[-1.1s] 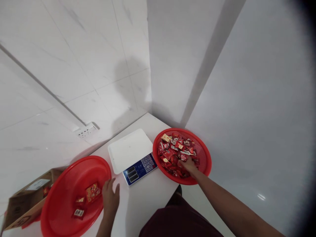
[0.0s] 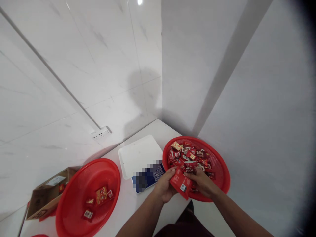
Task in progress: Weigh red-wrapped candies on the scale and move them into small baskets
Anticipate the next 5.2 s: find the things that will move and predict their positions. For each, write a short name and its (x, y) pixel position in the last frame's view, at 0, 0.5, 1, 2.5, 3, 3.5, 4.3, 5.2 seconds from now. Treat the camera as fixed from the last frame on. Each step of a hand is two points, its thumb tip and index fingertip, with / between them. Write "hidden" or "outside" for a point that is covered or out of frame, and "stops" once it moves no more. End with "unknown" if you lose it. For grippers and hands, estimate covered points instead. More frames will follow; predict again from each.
large flat red packet: (181, 183) (177, 182) (147, 152) (140, 149) stops
red candy packet with white logo: hidden hidden (160, 149) (143, 161) stops
small orange-red candy: hidden hidden (151, 185) (136, 173) (131, 157) stops
small orange-red candy: hidden hidden hidden hidden hidden (195, 167) (151, 193) (135, 161)
bunch of small red candies: hidden hidden hidden hidden hidden (198, 173) (161, 212) (158, 210)
left hand: (174, 169)/(177, 167) (169, 173)/(168, 170) (147, 189)/(145, 182) (131, 181)/(128, 176) (139, 200)/(139, 195) (142, 199)/(143, 195) (149, 199)/(151, 191) (150, 197)/(163, 204)
right hand: (184, 172)/(182, 165) (179, 170)/(178, 165) (155, 155)/(157, 152) (163, 190)/(161, 187) (185, 185)/(184, 173) (190, 171)/(193, 169) (154, 206)/(154, 206) (151, 202)/(151, 199)

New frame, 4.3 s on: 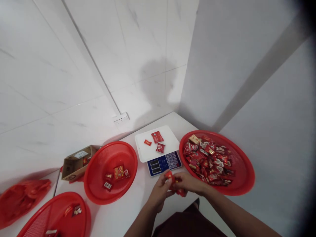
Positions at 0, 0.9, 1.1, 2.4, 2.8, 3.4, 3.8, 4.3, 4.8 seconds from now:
small orange-red candy: (169, 175) (153, 145) stops
small dark red candy: hidden hidden hidden hidden (156, 182) (151, 165) (152, 149) stops
bunch of small red candies: (180, 191) (176, 189) (175, 193) (182, 183) (181, 187) (182, 190) (180, 188) (178, 191) (179, 196)
left hand: (170, 178)/(169, 172) (168, 177)/(181, 185) (169, 180)/(176, 183) (148, 153)/(148, 154) (157, 180)/(156, 182) (153, 163)/(153, 163) (162, 173)/(162, 174) (173, 186)/(171, 188) (175, 189)/(173, 192)
right hand: (173, 185)/(172, 185) (170, 181)/(169, 180) (169, 185)/(167, 182) (179, 177)/(178, 172) (178, 180)/(177, 178) (179, 182)/(177, 180) (176, 182)/(176, 180) (171, 181)/(172, 185) (171, 186)/(176, 191)

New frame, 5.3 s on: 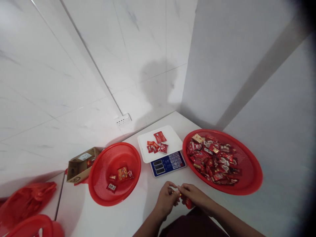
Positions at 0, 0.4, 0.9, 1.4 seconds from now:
left hand: (180, 190)/(177, 189) (180, 192)/(177, 184) (183, 192)/(181, 189) (185, 189)/(183, 183)

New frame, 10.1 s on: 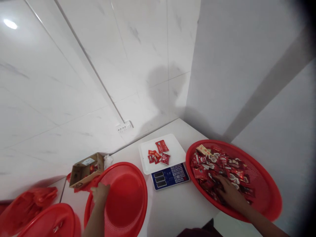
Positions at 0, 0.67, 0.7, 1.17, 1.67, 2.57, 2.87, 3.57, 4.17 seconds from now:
red candy packet with white logo: (165, 159) (165, 159) (165, 159) (165, 159) (165, 159) (165, 159) (165, 159) (165, 158) (137, 175)
small orange-red candy: (152, 152) (152, 152) (152, 152) (152, 152) (152, 152) (154, 155) (137, 166) (133, 174) (133, 174)
small orange-red candy: (157, 155) (157, 155) (157, 155) (157, 155) (157, 155) (139, 164) (133, 168) (133, 201) (133, 201)
small red and white candy: (151, 159) (141, 164) (141, 164) (133, 169) (131, 174) (129, 183) stops
small red mesh basket: (117, 203) (117, 195) stops
left hand: (108, 182)/(102, 181) (157, 160)/(158, 156) (157, 160)/(158, 156) (134, 167)/(135, 167) unknown

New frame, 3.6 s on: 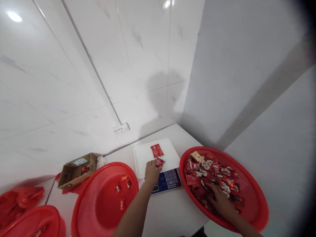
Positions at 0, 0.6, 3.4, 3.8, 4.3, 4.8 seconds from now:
red candy packet with white logo: (159, 163) (130, 178) (113, 205) stops
red candy packet with white lettering: hidden hidden hidden hidden (203, 178) (188, 195)
left hand: (159, 167)/(157, 161) (131, 182)/(131, 176) (169, 198)/(169, 189) (168, 202)/(167, 192) (183, 198)/(181, 190) (188, 196)/(185, 192)

